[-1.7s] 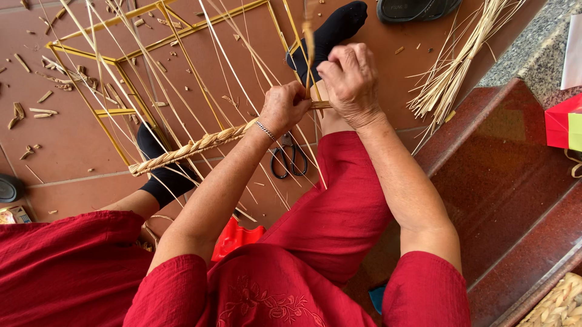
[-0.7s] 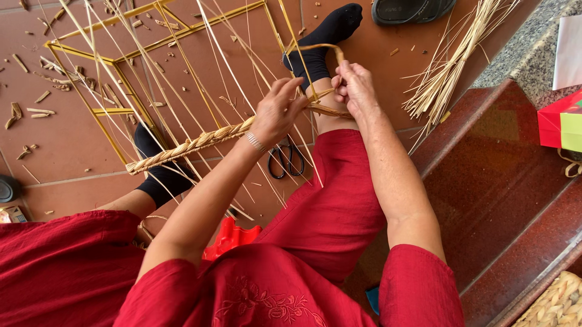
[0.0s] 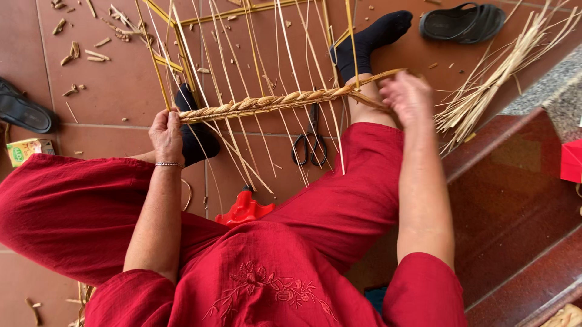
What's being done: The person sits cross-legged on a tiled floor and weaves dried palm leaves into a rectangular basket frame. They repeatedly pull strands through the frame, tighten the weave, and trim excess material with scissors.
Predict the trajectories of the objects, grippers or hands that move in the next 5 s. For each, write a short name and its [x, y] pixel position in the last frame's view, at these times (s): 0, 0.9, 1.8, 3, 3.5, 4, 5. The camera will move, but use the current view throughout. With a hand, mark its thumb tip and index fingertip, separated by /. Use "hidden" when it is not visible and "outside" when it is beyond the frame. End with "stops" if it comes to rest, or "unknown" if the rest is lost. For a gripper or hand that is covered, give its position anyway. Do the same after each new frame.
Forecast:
yellow wire basket frame with woven rim: [255, 68] [255, 64] [246, 83] [310, 22] [312, 17] [292, 43] [195, 123]
dried palm leaf strand: hidden hidden hidden hidden [147, 216] [139, 177] [502, 182]
left hand: [175, 103]/[178, 99] [139, 55]/[161, 73] [108, 89]/[132, 100] [134, 209]/[133, 206] [149, 217]/[144, 215] [141, 189]/[145, 187] [310, 166]/[312, 137]
right hand: [400, 68]/[397, 71] [363, 71]/[367, 77] [377, 140]/[381, 142] [454, 83]/[451, 88] [459, 97]/[465, 95] [419, 122]/[428, 116] [493, 181]/[496, 175]

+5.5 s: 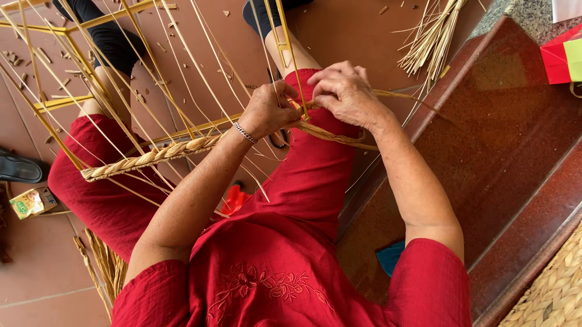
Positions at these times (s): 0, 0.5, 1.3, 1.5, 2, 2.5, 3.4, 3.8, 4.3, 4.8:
dried palm leaf strand: [382, 94] [384, 91] [330, 132] [304, 164] [280, 144] [288, 147] [283, 161] [311, 162] [298, 160] [307, 156]
left hand: [299, 114]/[295, 101] [301, 115]/[300, 107] [281, 127]/[278, 104] [305, 141]/[309, 118] [285, 106]/[296, 103] [297, 113]/[300, 109] [290, 131]/[295, 119] [299, 144]/[310, 123] [304, 88]/[273, 50] [276, 129]/[287, 126]
right hand: [316, 101]/[319, 102] [309, 106]/[313, 104] [334, 135]/[324, 128] [318, 159]/[302, 152] [327, 126]/[323, 122] [312, 130]/[314, 128] [319, 97]/[320, 101] [308, 92]/[317, 81] [309, 91]/[299, 99] [307, 91]/[313, 83]

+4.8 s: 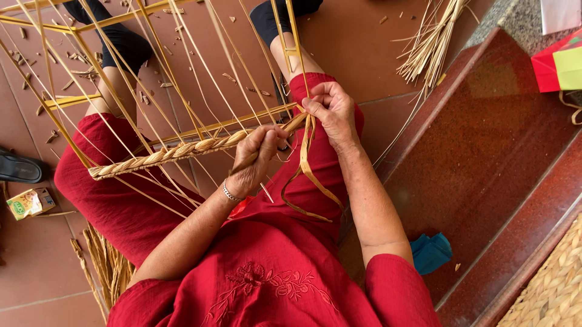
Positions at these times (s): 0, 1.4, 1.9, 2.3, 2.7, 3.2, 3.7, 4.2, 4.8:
yellow wire basket frame with woven rim: [177, 95] [179, 93] [183, 94] [183, 91] [184, 93] [189, 95] stops
dried palm leaf strand: [305, 162] [316, 108] [270, 113] [259, 122] [256, 136] [252, 139] [244, 132] [211, 161] [189, 185]
left hand: [276, 134]/[286, 132] [303, 120]/[293, 101] [272, 133]/[251, 86] [254, 121]/[250, 116] [254, 144]/[243, 143] [270, 152]/[278, 127] [274, 125]/[276, 112] [279, 101]/[275, 101] [260, 132]/[253, 107]
right hand: [305, 99]/[312, 92] [309, 107]/[305, 101] [296, 112]/[294, 110] [289, 122]/[290, 111] [295, 105]/[305, 107] [297, 96]/[289, 96] [295, 118]/[288, 107] [296, 110]/[291, 104] [287, 117]/[285, 112]

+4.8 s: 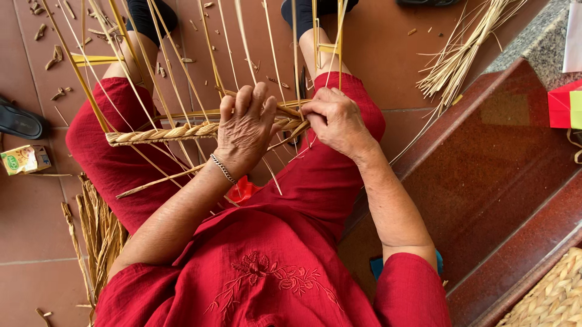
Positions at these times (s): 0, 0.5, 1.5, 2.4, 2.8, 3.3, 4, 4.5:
yellow wire basket frame with woven rim: [214, 77] [214, 79] [220, 82] [233, 81] [230, 76] [224, 74] [260, 40] [266, 21]
dried palm leaf strand: [195, 169] [200, 169] [226, 160] [239, 159] [264, 152] [261, 148] [261, 132] [276, 123]
left hand: [274, 127]/[272, 101] [301, 124]/[300, 108] [109, 110]/[90, 103] [136, 107]/[121, 95] [274, 127]/[268, 103] [263, 128]/[265, 118] [68, 166]/[70, 166] [141, 208]/[141, 208]
right hand: [305, 116]/[303, 110] [312, 111]/[316, 106] [339, 107]/[339, 98] [354, 102]/[367, 85] [342, 101]/[346, 92] [317, 94]/[321, 92] [338, 76]/[343, 65] [359, 66]/[364, 54]

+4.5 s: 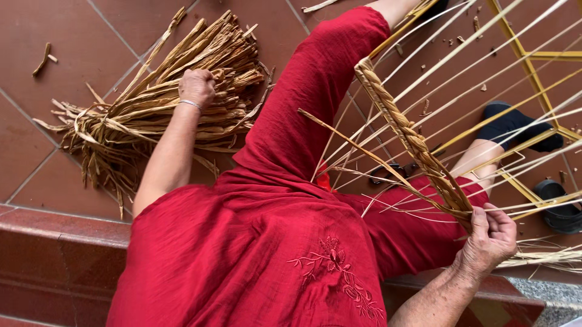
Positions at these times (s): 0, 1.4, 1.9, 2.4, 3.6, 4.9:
yellow wire basket frame with woven rim: [468, 109] [429, 128] [434, 130] [429, 126] [431, 124] [434, 125]
dried palm leaf strand: [377, 160] [344, 157] [335, 142] hidden hidden hidden
dried palm leaf strand: [211, 84] [359, 137] [356, 135] [355, 134] [342, 137] [339, 133]
left hand: [218, 82]/[218, 82] [424, 215]/[437, 210] [391, 182]/[395, 180] [421, 192]/[431, 190] [394, 166]/[401, 167] [376, 169]/[388, 168]
right hand: [478, 209]/[490, 209] [448, 211]/[458, 212] [449, 209]/[455, 201] [439, 203]/[443, 201] [436, 192]/[438, 195] [439, 196]/[446, 186]

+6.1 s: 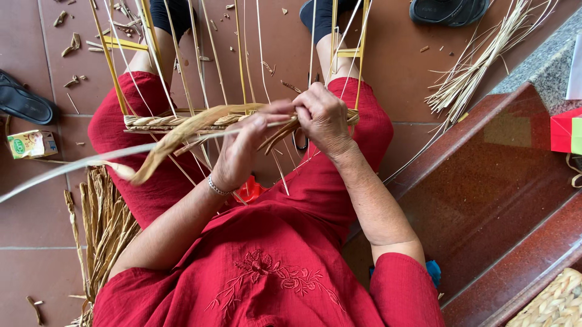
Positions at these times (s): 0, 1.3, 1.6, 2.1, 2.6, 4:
dried palm leaf strand: [186, 129] [204, 123] [187, 123] [190, 145] [186, 134] [174, 159]
left hand: [259, 119]/[284, 116] [156, 136]/[142, 131] [229, 118]/[221, 102] [241, 128]/[234, 124] [248, 124]/[249, 114] [263, 127]/[255, 92]
right hand: [300, 102]/[299, 102] [302, 101]/[302, 92] [296, 101]/[301, 99] [299, 96]/[303, 97] [294, 116]/[285, 99] [281, 108]/[280, 105]

